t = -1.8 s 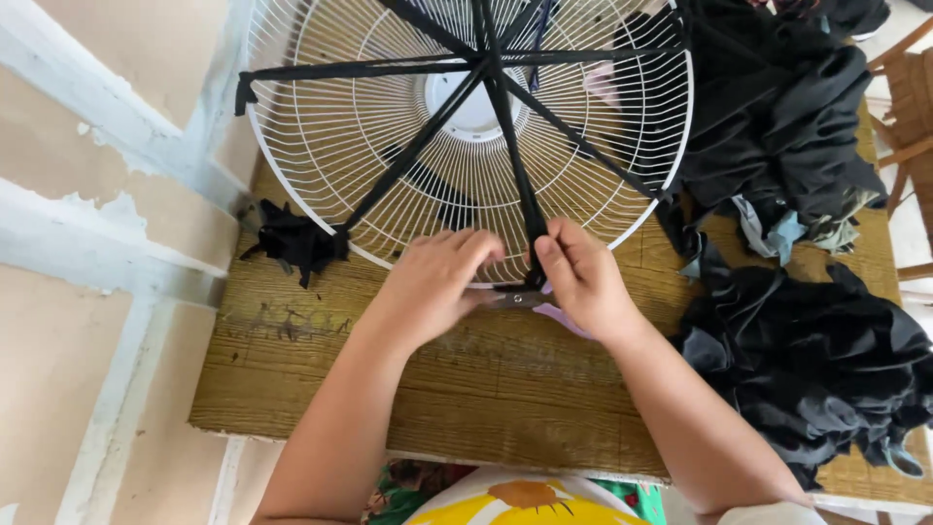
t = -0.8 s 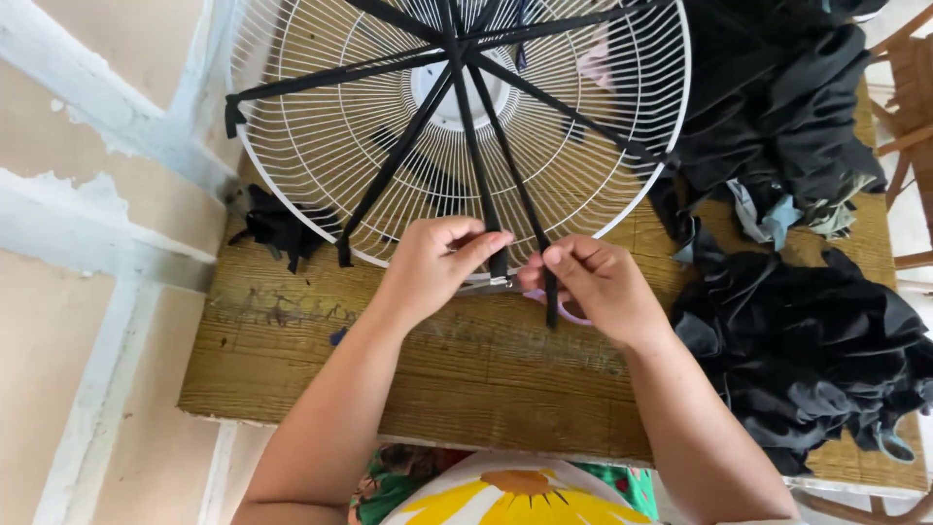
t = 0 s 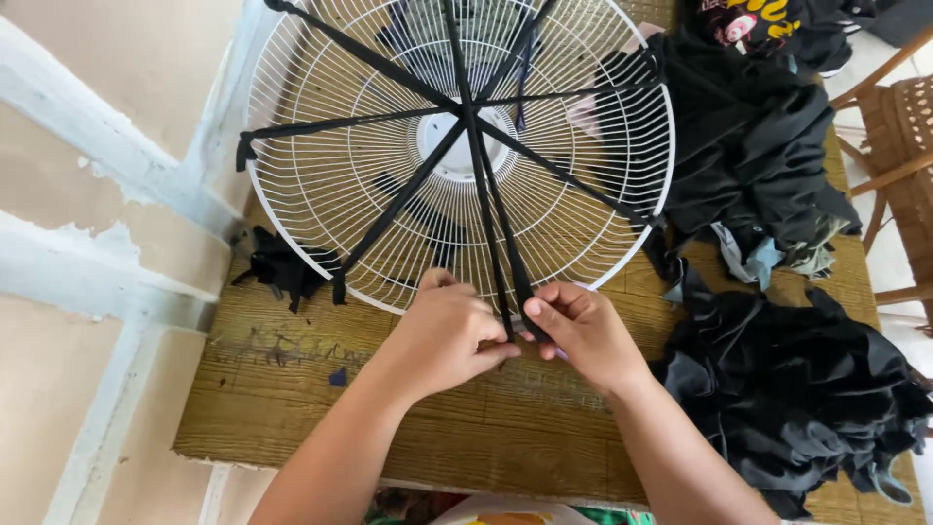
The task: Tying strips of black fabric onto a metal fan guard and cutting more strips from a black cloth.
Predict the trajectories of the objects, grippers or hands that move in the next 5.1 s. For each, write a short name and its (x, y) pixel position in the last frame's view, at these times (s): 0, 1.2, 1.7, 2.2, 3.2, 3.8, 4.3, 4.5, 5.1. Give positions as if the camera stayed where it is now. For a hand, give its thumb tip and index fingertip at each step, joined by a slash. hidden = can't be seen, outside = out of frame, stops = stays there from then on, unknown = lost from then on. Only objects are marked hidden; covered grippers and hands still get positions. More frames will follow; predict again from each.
white wire fan guard: (462, 143) (453, 140) (457, 139) (456, 128) stops
doubled black fabric strip: (487, 197) (485, 196) (504, 194) (482, 190) (475, 191) (468, 182) (472, 183) (470, 182) (488, 176)
left hand: (513, 358)/(493, 354) (477, 325)/(480, 305) (480, 318)/(486, 310) (474, 302)/(481, 290) (487, 306)/(492, 293) (472, 302)/(486, 281) (481, 305)/(465, 263) (481, 295)/(454, 258) (472, 284)/(465, 266)
right hand: (535, 302)/(530, 313) (513, 323)/(513, 312) (551, 301)/(545, 292) (506, 323)/(504, 312) (508, 315)/(518, 307) (498, 284)/(493, 279) (486, 289)/(487, 282) (490, 286)/(484, 274) (488, 271)/(483, 258)

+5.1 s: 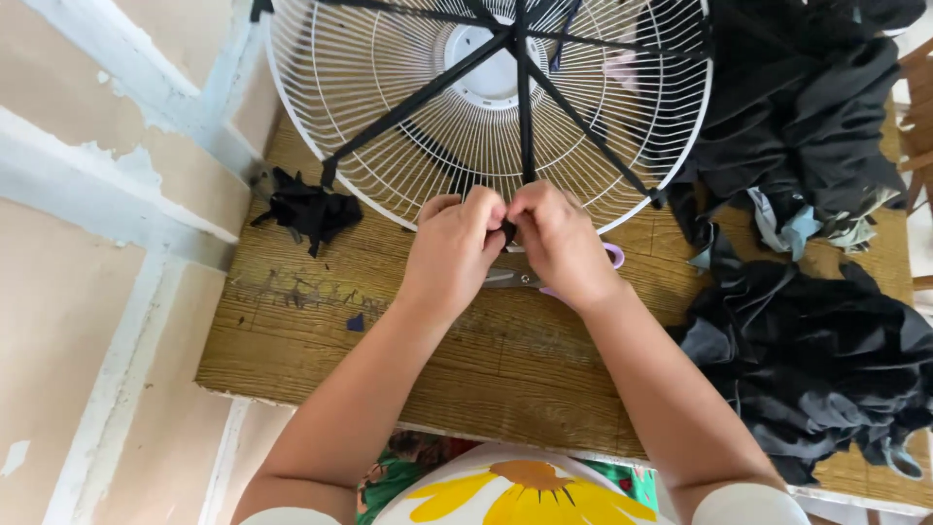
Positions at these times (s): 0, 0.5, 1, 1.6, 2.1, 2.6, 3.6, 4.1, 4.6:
doubled black fabric strip: (525, 120) (523, 115) (503, 127) (499, 124) (501, 128) (502, 128) (513, 127) (510, 125) (522, 126)
left hand: (501, 234)/(495, 214) (498, 238)/(498, 225) (493, 256)/(483, 248) (506, 242)/(498, 242) (504, 246)/(495, 236) (503, 240)/(477, 224) (518, 253)/(494, 231) (508, 243)/(499, 228) (511, 244)/(501, 237)
right hand: (516, 224)/(513, 208) (534, 209)/(533, 156) (509, 262)/(513, 246) (505, 260)/(521, 244) (518, 254)/(526, 244) (509, 263)/(522, 249) (522, 247)/(530, 241) (520, 248)/(529, 239) (536, 233)/(534, 222)

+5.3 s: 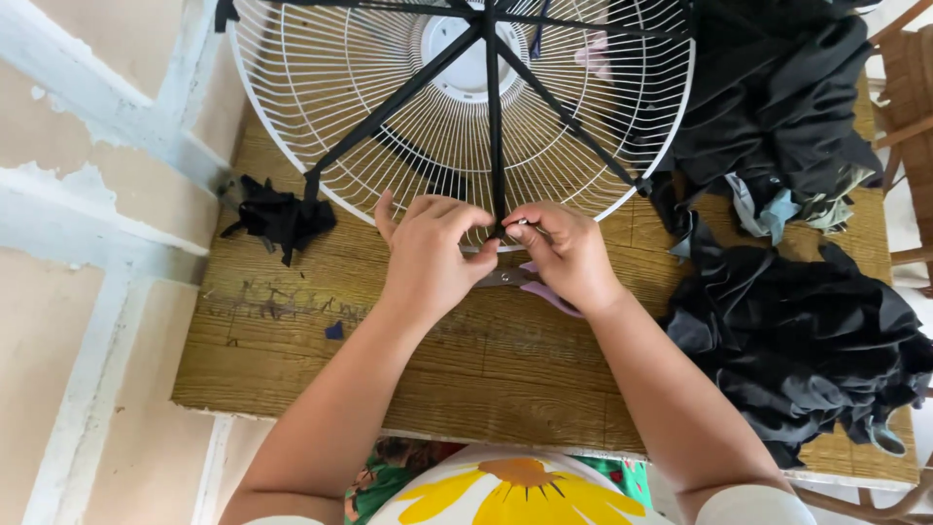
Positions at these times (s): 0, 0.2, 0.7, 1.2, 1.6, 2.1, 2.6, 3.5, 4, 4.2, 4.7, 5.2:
left hand: (495, 245)/(485, 231) (487, 242)/(480, 233) (486, 240)/(481, 227) (489, 242)/(483, 222) (489, 247)/(474, 228) (489, 243)/(471, 231) (490, 244)/(472, 228) (486, 245)/(461, 226) (487, 239)/(457, 224) stops
right hand: (511, 230)/(510, 221) (515, 244)/(514, 237) (504, 246)/(505, 228) (502, 236)/(508, 230) (504, 224)/(509, 218) (505, 236)/(489, 224) (504, 228)/(502, 205) (501, 214)/(499, 222) (495, 238)/(500, 236) (503, 240)/(507, 235) (515, 233)/(514, 229) (496, 242)/(506, 233)

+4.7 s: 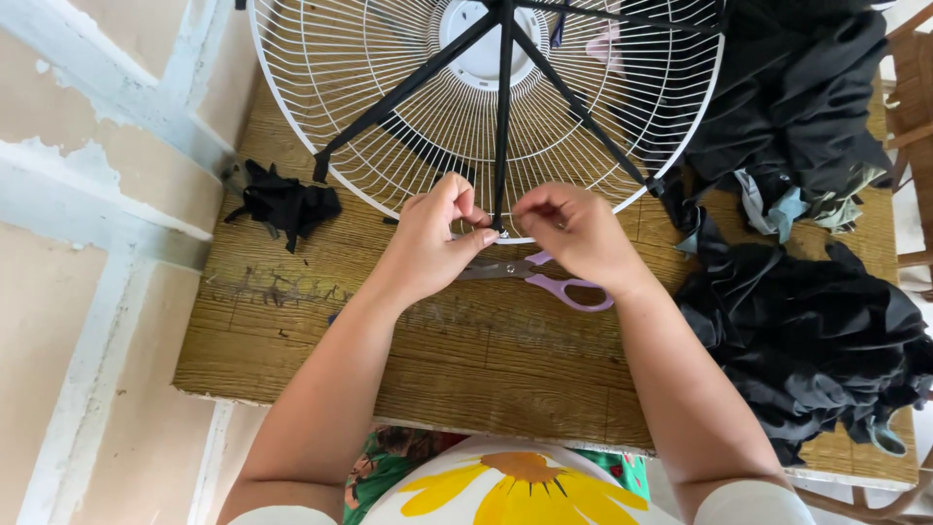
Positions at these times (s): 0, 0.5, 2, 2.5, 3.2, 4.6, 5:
doubled black fabric strip: (501, 109) (496, 109) (507, 124) (512, 127) (512, 132) (508, 124) (504, 123)
left hand: (494, 233)/(460, 215) (488, 227)/(461, 212) (505, 217)/(490, 208) (522, 242)/(510, 232) (507, 218)/(508, 220) (502, 258)/(498, 234) (491, 257)/(496, 245)
right hand: (523, 224)/(521, 219) (503, 232)/(513, 223) (518, 234)/(511, 232) (527, 235)/(516, 224) (527, 236)/(504, 235) (542, 253)/(534, 236) (540, 250)/(532, 236)

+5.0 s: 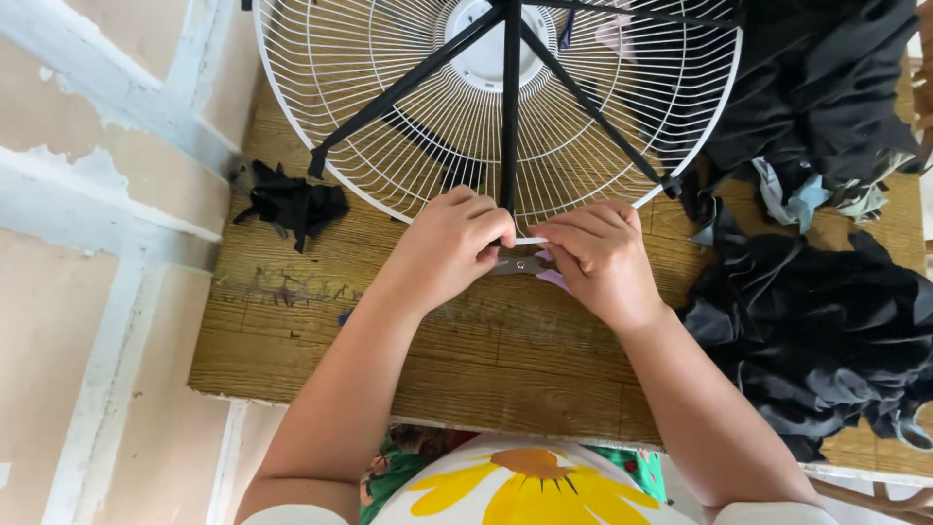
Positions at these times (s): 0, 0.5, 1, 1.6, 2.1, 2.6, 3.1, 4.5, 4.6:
white wire fan guard: (499, 44) (499, 41) (502, 40) (506, 40) (511, 38) stops
left hand: (498, 254)/(503, 242) (486, 245)/(501, 235) (487, 244)/(499, 216) (484, 246)/(493, 216) (489, 243)/(497, 220) (485, 238)/(497, 222) (484, 235)/(494, 223) (495, 226)/(495, 220) (499, 227)/(497, 222)
right hand: (548, 246)/(539, 232) (533, 225)/(527, 220) (503, 250)/(504, 233) (501, 250)/(510, 229) (512, 220)/(509, 212) (507, 224)/(505, 219) (503, 227)/(509, 218) (507, 221)/(519, 216) (511, 217)/(506, 214)

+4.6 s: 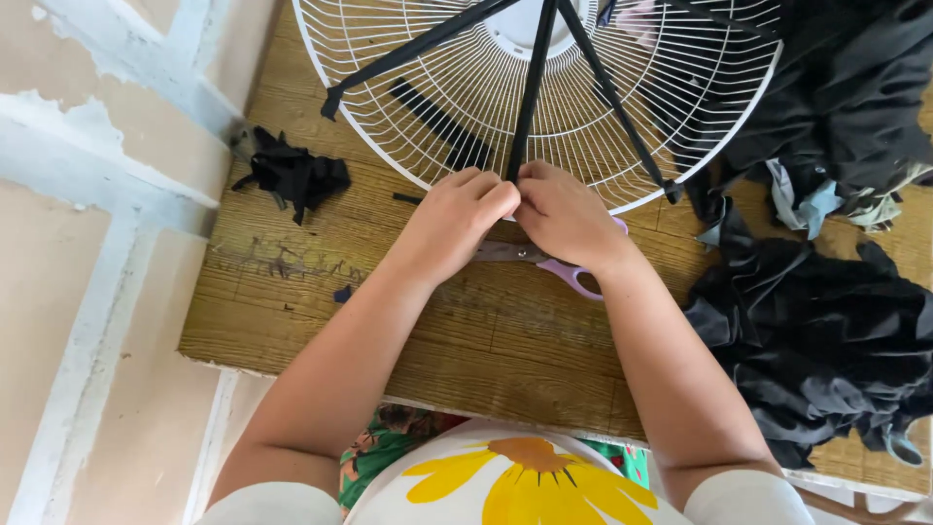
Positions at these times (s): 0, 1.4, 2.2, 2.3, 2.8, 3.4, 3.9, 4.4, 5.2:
white wire fan guard: (536, 22) (538, 16) (540, 18) (538, 15) (538, 11) (536, 7) (541, 13) (537, 11) outside
doubled black fabric strip: (529, 90) (528, 89) (524, 88) (523, 85) (545, 82) (562, 69) (557, 80) (531, 85) (524, 71)
left hand: (505, 215)/(503, 209) (517, 216)/(487, 185) (507, 205)/(483, 179) (507, 207)/(486, 179) (490, 198)/(487, 181) (502, 196)/(513, 188) (504, 199)/(505, 190) (493, 214)/(471, 183) (500, 197)/(468, 178)
right hand: (517, 206)/(512, 202) (525, 202)/(522, 189) (517, 211)/(515, 202) (517, 208)/(512, 198) (519, 200)/(512, 181) (520, 183)/(528, 171) (515, 190)/(510, 183) (505, 229)/(519, 210) (507, 216)/(523, 219)

